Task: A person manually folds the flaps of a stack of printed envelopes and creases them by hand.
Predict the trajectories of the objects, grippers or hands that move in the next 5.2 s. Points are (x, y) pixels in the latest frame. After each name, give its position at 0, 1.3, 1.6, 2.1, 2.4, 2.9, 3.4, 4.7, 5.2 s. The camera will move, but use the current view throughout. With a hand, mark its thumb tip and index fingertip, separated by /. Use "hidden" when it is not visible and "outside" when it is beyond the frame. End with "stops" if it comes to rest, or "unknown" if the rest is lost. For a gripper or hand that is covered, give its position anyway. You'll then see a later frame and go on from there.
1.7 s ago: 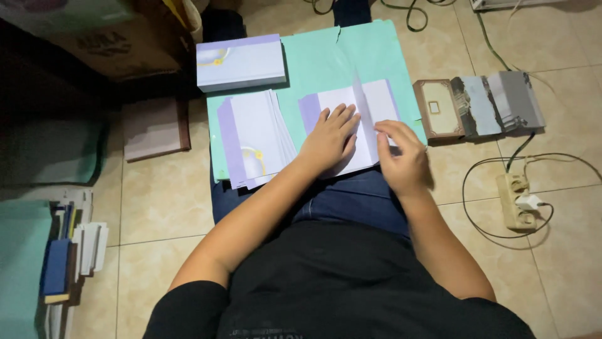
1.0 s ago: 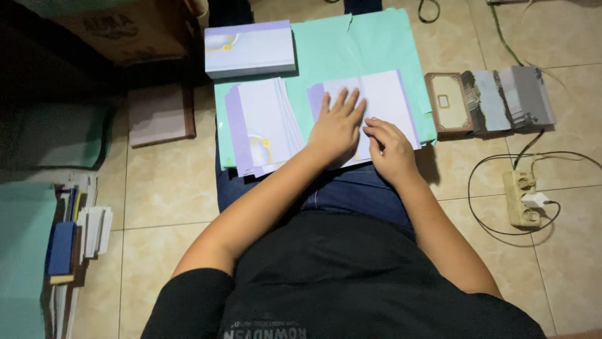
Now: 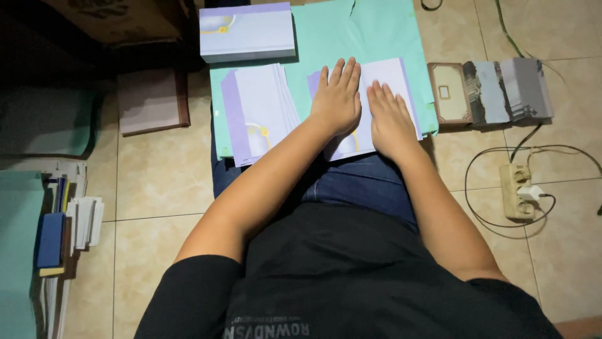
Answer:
white and lilac printed envelope: (342, 111) (343, 111) (343, 113) (341, 112) (344, 114) (342, 111) (344, 111) (256, 112) (256, 112)
white and lilac printed envelope: (386, 77) (386, 77) (386, 77) (386, 77) (386, 77) (386, 77) (386, 77) (364, 100) (346, 105)
left hand: (359, 95)/(354, 64) (358, 93)/(354, 63) (359, 89)/(360, 61) (357, 98)/(356, 70) (355, 96)/(350, 69) (359, 110)/(346, 81) (357, 158)/(377, 128) (366, 122)/(370, 92) (356, 107)/(362, 85)
right hand: (377, 116)/(372, 88) (377, 124)/(372, 95) (373, 104)/(369, 76) (370, 95)/(365, 72) (377, 120)/(364, 96) (368, 83)/(360, 60) (386, 118)/(388, 98) (395, 113)/(405, 98) (372, 131)/(358, 110)

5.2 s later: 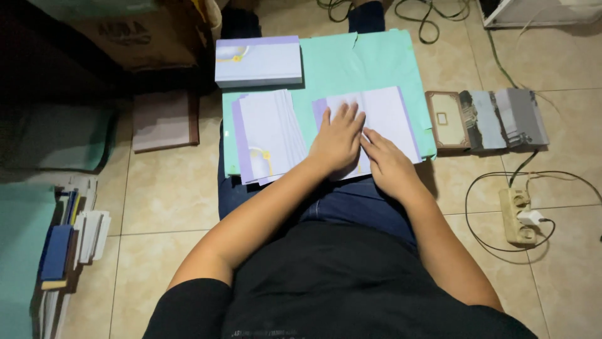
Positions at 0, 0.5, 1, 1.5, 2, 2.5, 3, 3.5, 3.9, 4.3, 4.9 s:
left hand: (358, 134)/(363, 113) (356, 121)/(357, 99) (357, 121)/(355, 96) (357, 120)/(355, 95) (357, 115)/(361, 93) (356, 114)/(358, 90) (354, 114)/(357, 91) (356, 113)/(359, 93) (358, 118)/(360, 96) (361, 123)/(362, 101) (363, 137)/(356, 110)
right hand: (373, 157)/(360, 137) (373, 129)/(361, 106) (375, 127)/(366, 103) (382, 151)/(366, 127) (381, 146)/(372, 122) (375, 120)/(364, 96) (380, 141)/(368, 117) (383, 153)/(375, 130) (373, 120)/(365, 98) (380, 141)/(372, 119) (385, 151)/(369, 126)

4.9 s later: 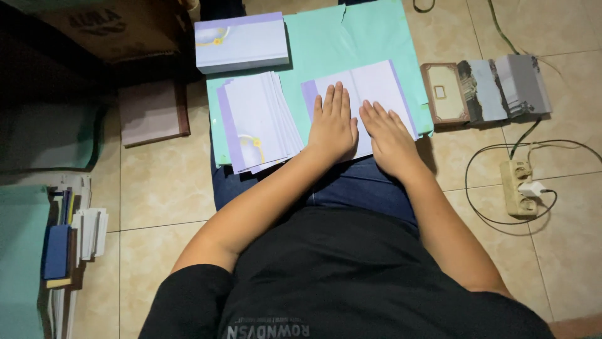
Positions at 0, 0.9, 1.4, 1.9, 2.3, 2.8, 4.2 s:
white and lilac printed envelope: (335, 119) (340, 123) (258, 129) (251, 125) stops
white and lilac printed envelope: (374, 90) (374, 90) (374, 90) (374, 90) (374, 90) (331, 112) (336, 114)
left hand: (354, 119)/(345, 91) (337, 165)/(363, 144) (279, 163)/(291, 144) (351, 168)/(365, 127) (351, 157)/(369, 121) (327, 104)/(326, 81) (351, 94)/(353, 71)
right hand: (377, 132)/(359, 107) (371, 94)/(365, 84) (370, 96)/(367, 85) (394, 111)/(407, 97) (392, 123)/(412, 107) (371, 125)/(358, 113) (370, 121)/(362, 95)

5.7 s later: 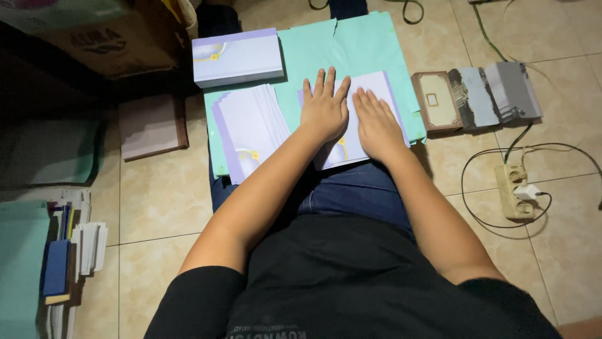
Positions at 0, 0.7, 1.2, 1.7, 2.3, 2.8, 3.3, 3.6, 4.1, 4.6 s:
white and lilac printed envelope: (333, 122) (333, 122) (334, 122) (334, 122) (334, 123) (335, 124) (335, 119) (334, 120) (318, 114) (243, 130)
left hand: (343, 100)/(347, 79) (342, 99)/(337, 75) (341, 98)/(336, 76) (342, 99)/(343, 76) (343, 99)/(341, 76) (344, 101)/(341, 77) (360, 144)/(362, 115) (354, 168)/(363, 131) (312, 148)/(328, 127) (305, 150)/(302, 140)
right hand: (364, 118)/(355, 96) (364, 120)/(348, 98) (367, 130)/(360, 106) (363, 109)/(356, 88) (360, 98)/(351, 78) (364, 110)/(356, 90) (362, 94)/(352, 74) (362, 88)/(363, 69) (360, 89)/(359, 84) (385, 118)/(411, 98)

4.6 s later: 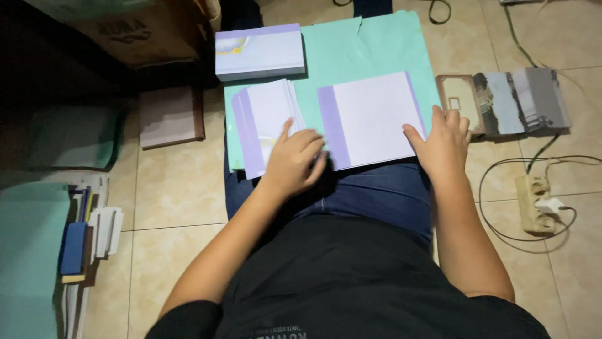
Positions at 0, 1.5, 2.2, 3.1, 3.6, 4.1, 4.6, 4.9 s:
white and lilac printed envelope: (372, 120) (361, 126) (355, 122) stops
left hand: (325, 153)/(323, 143) (371, 121)/(377, 96) (367, 110)/(363, 85) (366, 106)/(359, 80) (366, 106)/(368, 82) (367, 110)/(364, 85) (368, 104)/(362, 81) (368, 107)/(368, 83)
right hand: (407, 127)/(435, 109) (391, 145)/(380, 135) (388, 128)/(376, 104) (383, 108)/(375, 86) (381, 107)/(374, 85) (387, 129)/(380, 106) (390, 138)/(383, 115) (382, 102)/(375, 81)

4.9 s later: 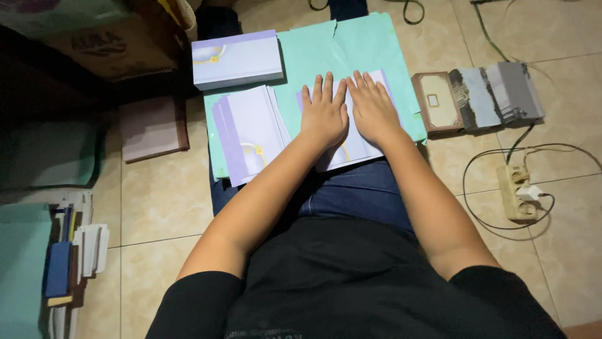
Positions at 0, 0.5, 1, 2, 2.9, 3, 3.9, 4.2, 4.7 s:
white and lilac printed envelope: (331, 123) (333, 127) (333, 127) (333, 127) (334, 126) (334, 128) (255, 133) stops
white and lilac printed envelope: (376, 78) (376, 78) (376, 78) (376, 78) (376, 78) (376, 78) (376, 78) (376, 78) (367, 97)
left hand: (344, 106)/(342, 82) (348, 114)/(347, 91) (347, 112)/(340, 88) (345, 109)/(341, 84) (355, 176)/(363, 137) (346, 174)/(362, 142) (360, 180)/(371, 135) (350, 156)/(374, 138) (367, 161)/(368, 134)
right hand: (357, 100)/(349, 79) (366, 129)/(358, 107) (366, 130)/(357, 108) (357, 109)/(349, 87) (358, 94)/(348, 76) (360, 93)/(350, 76) (393, 131)/(411, 116) (395, 127)/(411, 119) (398, 134)/(397, 111)

